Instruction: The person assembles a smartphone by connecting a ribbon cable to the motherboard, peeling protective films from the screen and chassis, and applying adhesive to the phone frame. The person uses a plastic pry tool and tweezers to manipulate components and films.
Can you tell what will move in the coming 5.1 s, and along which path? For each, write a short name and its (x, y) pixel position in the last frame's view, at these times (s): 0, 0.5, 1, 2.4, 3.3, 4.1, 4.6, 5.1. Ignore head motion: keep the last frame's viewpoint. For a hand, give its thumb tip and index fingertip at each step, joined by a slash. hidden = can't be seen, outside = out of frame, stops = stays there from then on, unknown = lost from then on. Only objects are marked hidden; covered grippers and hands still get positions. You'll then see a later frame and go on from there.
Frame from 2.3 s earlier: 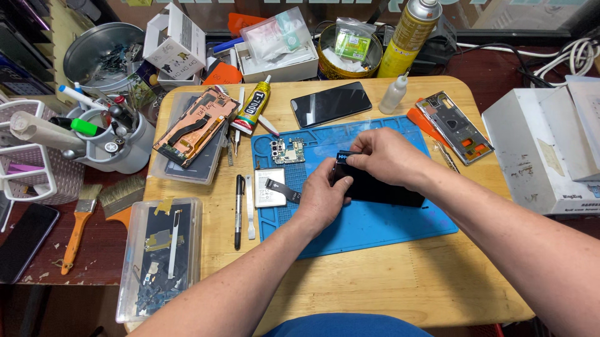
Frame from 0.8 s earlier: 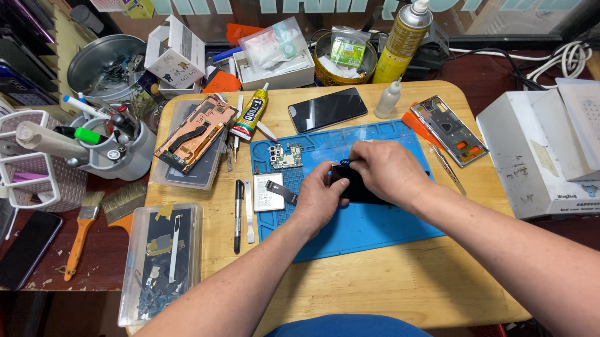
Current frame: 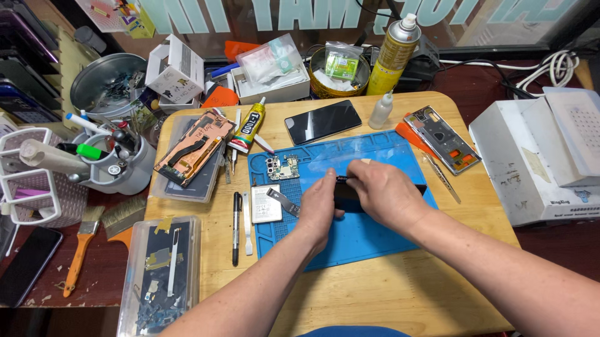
black phone screen in pinkish frame: (361, 197) (367, 202) (366, 198) (374, 199) (373, 197) (374, 198) stops
double-edge razor blade: (343, 178) (345, 179) (354, 180) (374, 179) (397, 181) (404, 183) (409, 183) (414, 182)
right hand: (349, 181)/(354, 177) (348, 180)/(355, 177) (361, 183)/(366, 181) (376, 183)/(383, 179) (407, 187)/(411, 182) (409, 185)/(415, 182) (414, 187)/(417, 181) (425, 202)/(419, 177)

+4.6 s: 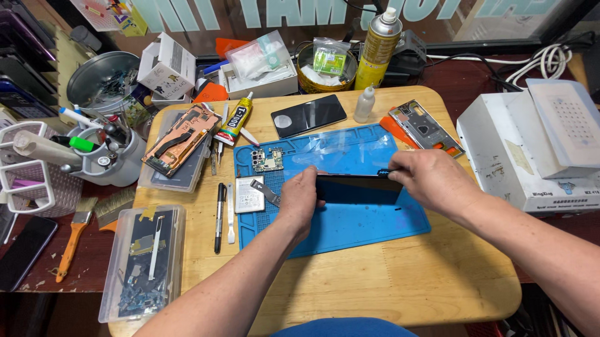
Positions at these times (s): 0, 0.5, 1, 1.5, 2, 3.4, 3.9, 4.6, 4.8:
small translucent dropper bottle: (365, 106) (365, 106) (365, 106) (365, 106) (365, 106) (434, 179) (453, 139) (375, 102) (375, 102)
right hand: (388, 177)/(393, 171) (400, 192)/(395, 168) (400, 179)/(403, 174) (395, 176)/(399, 175) (389, 140)/(392, 112) (420, 184)/(428, 174) (448, 130)/(441, 124) (394, 121)/(392, 118) (394, 171)/(394, 166)

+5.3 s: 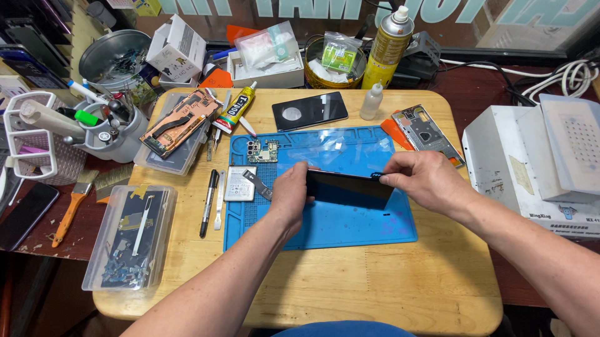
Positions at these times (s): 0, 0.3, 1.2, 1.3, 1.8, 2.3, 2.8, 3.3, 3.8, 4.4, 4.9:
double-edge razor blade: (378, 175) (370, 175) (367, 177) (365, 175) (367, 178) (345, 173) (335, 174) (337, 171) (335, 170) (340, 174) (340, 173)
right hand: (384, 180)/(386, 179) (375, 182)/(379, 180) (368, 180)/(373, 178) (368, 182)/(374, 182) (364, 183)/(369, 182) (344, 179)/(353, 182) (336, 178)/(342, 175) (334, 179)/(337, 165) (334, 179)/(339, 175) (412, 152)/(440, 116) (402, 155)/(432, 113)

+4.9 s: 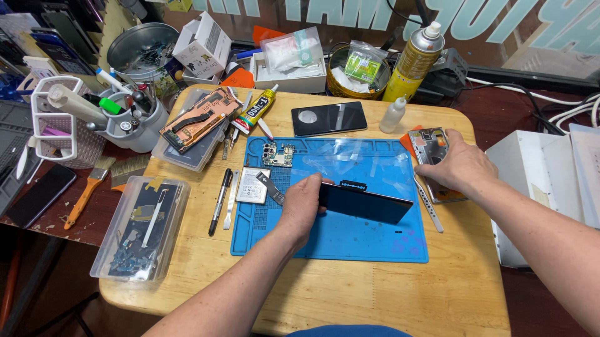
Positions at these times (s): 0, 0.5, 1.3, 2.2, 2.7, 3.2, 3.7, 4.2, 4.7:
black phone screen in pinkish frame: (363, 203) (362, 202) (360, 203) (370, 201) (366, 191) stops
double-edge razor blade: (353, 185) (353, 185) (351, 185) (354, 178) (356, 174) (362, 167) stops
silver phone chassis: (437, 161) (438, 127) (435, 136) stops
orange plastic sheet: (409, 147) (409, 147) (447, 184) (431, 184) (412, 183) (394, 184) (364, 186) (354, 190) (357, 186)
left hand: (318, 177)/(335, 187) (316, 176)/(333, 187) (318, 178)/(334, 189) (346, 179)/(350, 174) (350, 161)/(355, 164) (357, 166)/(357, 167) (355, 166)/(353, 167) (354, 166)/(352, 169) (351, 162)/(348, 170)
right hand: (417, 173)/(451, 133) (435, 140)/(441, 109) (420, 183)/(449, 150) (391, 176)/(388, 170) (391, 177)/(392, 174) (380, 175)/(383, 172) (375, 176)/(385, 175) (372, 177)/(382, 175) (371, 179)/(378, 176)

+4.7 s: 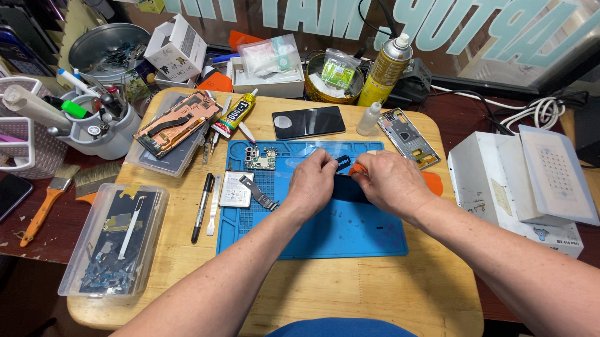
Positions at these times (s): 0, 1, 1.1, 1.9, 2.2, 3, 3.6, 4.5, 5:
black phone screen in pinkish frame: (348, 188) (345, 188) (344, 187) (330, 182) (335, 189) (340, 183) (343, 183) (352, 166) (381, 179)
double-edge razor blade: (342, 162) (332, 151) (331, 150) (300, 151) (300, 149) hidden hidden hidden (306, 150)
orange plastic sheet: (361, 169) (419, 165) (418, 165) (415, 175) (421, 186) (410, 221) (411, 226) (385, 169) (402, 195)
left hand: (335, 161)/(332, 168) (324, 151)/(326, 162) (324, 151)/(326, 161) (297, 157)/(289, 157) (300, 152)/(286, 147) (310, 154)/(324, 156) (307, 155)/(325, 155) (368, 121)/(339, 118) (409, 170)/(377, 144)
right hand: (354, 176)/(361, 173) (351, 179)/(362, 174) (350, 178)/(359, 173) (341, 175)/(351, 174) (346, 183)/(356, 183) (350, 215)/(350, 206) (352, 220)/(350, 208) (371, 172)/(372, 167) (386, 195)/(388, 194)

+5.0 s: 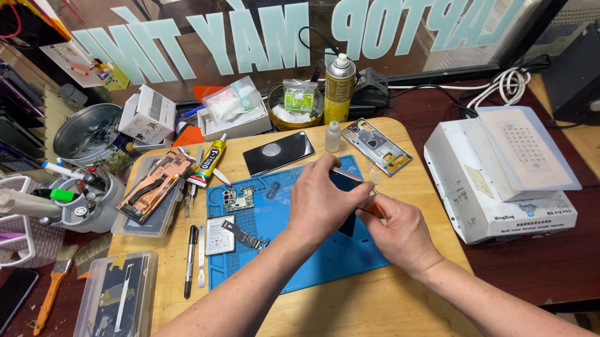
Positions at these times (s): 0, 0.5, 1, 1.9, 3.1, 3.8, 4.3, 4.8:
orange plastic sheet: (375, 210) (375, 212) (372, 213) (368, 214) (372, 210) (385, 189) (385, 198) (384, 202)
left hand: (370, 187)/(336, 167) (380, 194)/(344, 175) (382, 194)/(346, 175) (385, 197)/(345, 181) (375, 173)/(347, 171) stops
right hand: (359, 213)/(363, 211) (363, 216)/(367, 215) (361, 217)/(367, 214) (361, 220)/(367, 218) (366, 211)/(363, 213) (374, 191)/(372, 189) (375, 203)/(376, 200) (371, 206)/(375, 210)

